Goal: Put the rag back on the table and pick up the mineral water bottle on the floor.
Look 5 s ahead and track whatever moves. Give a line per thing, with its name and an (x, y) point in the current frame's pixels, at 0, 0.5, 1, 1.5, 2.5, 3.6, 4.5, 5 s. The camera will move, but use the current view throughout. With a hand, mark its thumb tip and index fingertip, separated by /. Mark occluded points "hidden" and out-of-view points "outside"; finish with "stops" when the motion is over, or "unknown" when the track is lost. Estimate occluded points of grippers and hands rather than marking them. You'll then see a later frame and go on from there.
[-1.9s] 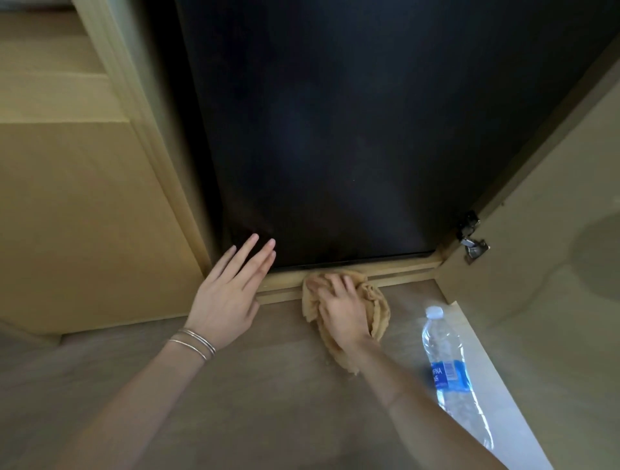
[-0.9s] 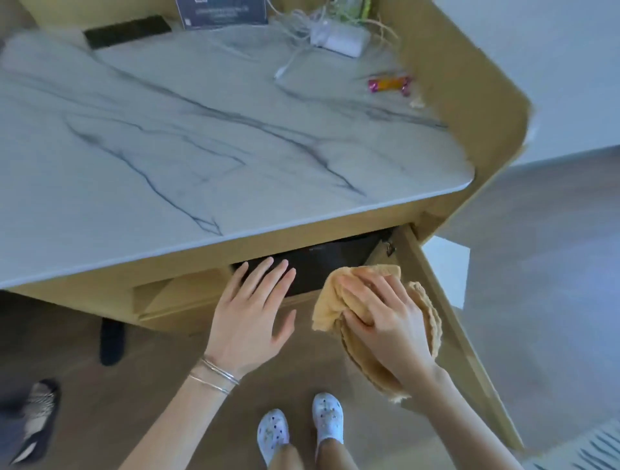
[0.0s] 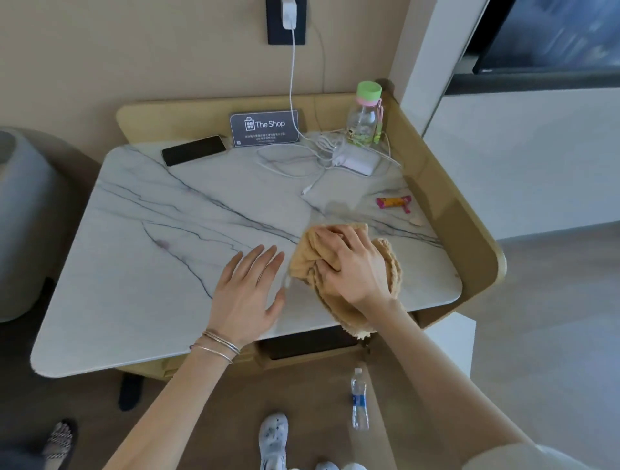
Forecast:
tan cloth rag: (346, 274) (305, 255) (307, 237) (302, 232) stops
clear water bottle with blue label: (359, 401) (359, 401) (359, 401) (359, 401) (359, 401) (353, 395) (435, 453) outside
left hand: (280, 285)/(275, 257) (263, 250)/(265, 225) (272, 235)/(273, 217) (293, 288)/(291, 257) (326, 432)/(324, 403) (321, 407)/(321, 391) (362, 445)/(362, 401) outside/(477, 427)
right hand: (322, 260)/(321, 231) (294, 236)/(295, 218) (290, 224)/(293, 209) (344, 287)/(349, 259) (370, 431)/(373, 405) (347, 403)/(359, 388) outside/(442, 429) outside

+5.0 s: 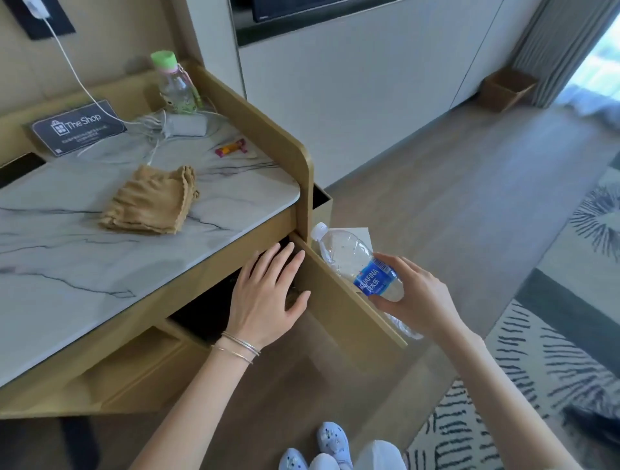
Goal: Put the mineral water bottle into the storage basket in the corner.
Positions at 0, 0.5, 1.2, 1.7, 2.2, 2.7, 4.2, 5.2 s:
clear water bottle with blue label: (373, 278) (505, 309) outside outside outside outside outside outside
left hand: (303, 287)/(297, 253) (412, 296)/(408, 263) (568, 223)/(554, 200) (580, 168)/(570, 154) (589, 118)/(583, 108) (616, 73)/(607, 66) (612, 4)/(608, 1) outside
right hand: (369, 293)/(373, 254) (487, 321)/(502, 283) outside outside outside outside outside outside

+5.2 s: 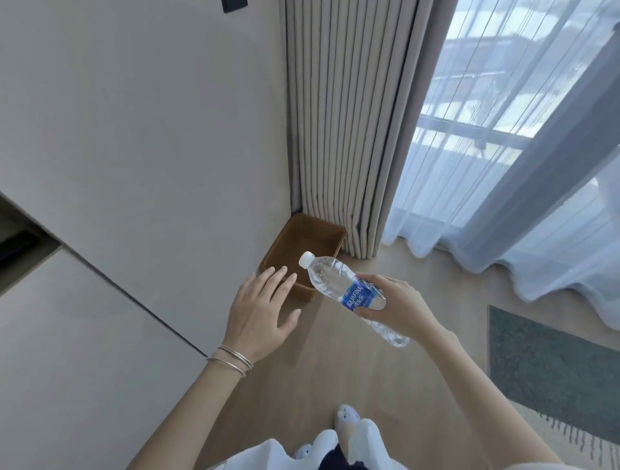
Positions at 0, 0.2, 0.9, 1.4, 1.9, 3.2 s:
clear water bottle with blue label: (356, 296) (350, 263) (335, 187) (311, 239) (300, 270) (302, 246)
left hand: (295, 308)/(290, 280) (295, 274)/(290, 252) (297, 202)/(290, 193) (291, 251)/(286, 244) (288, 276)/(284, 270) (291, 241)/(286, 237)
right hand: (354, 307)/(356, 274) (349, 273)/(348, 245) (334, 196)/(332, 180) (311, 245)/(310, 233) (300, 274)/(299, 265) (313, 238)/(314, 226)

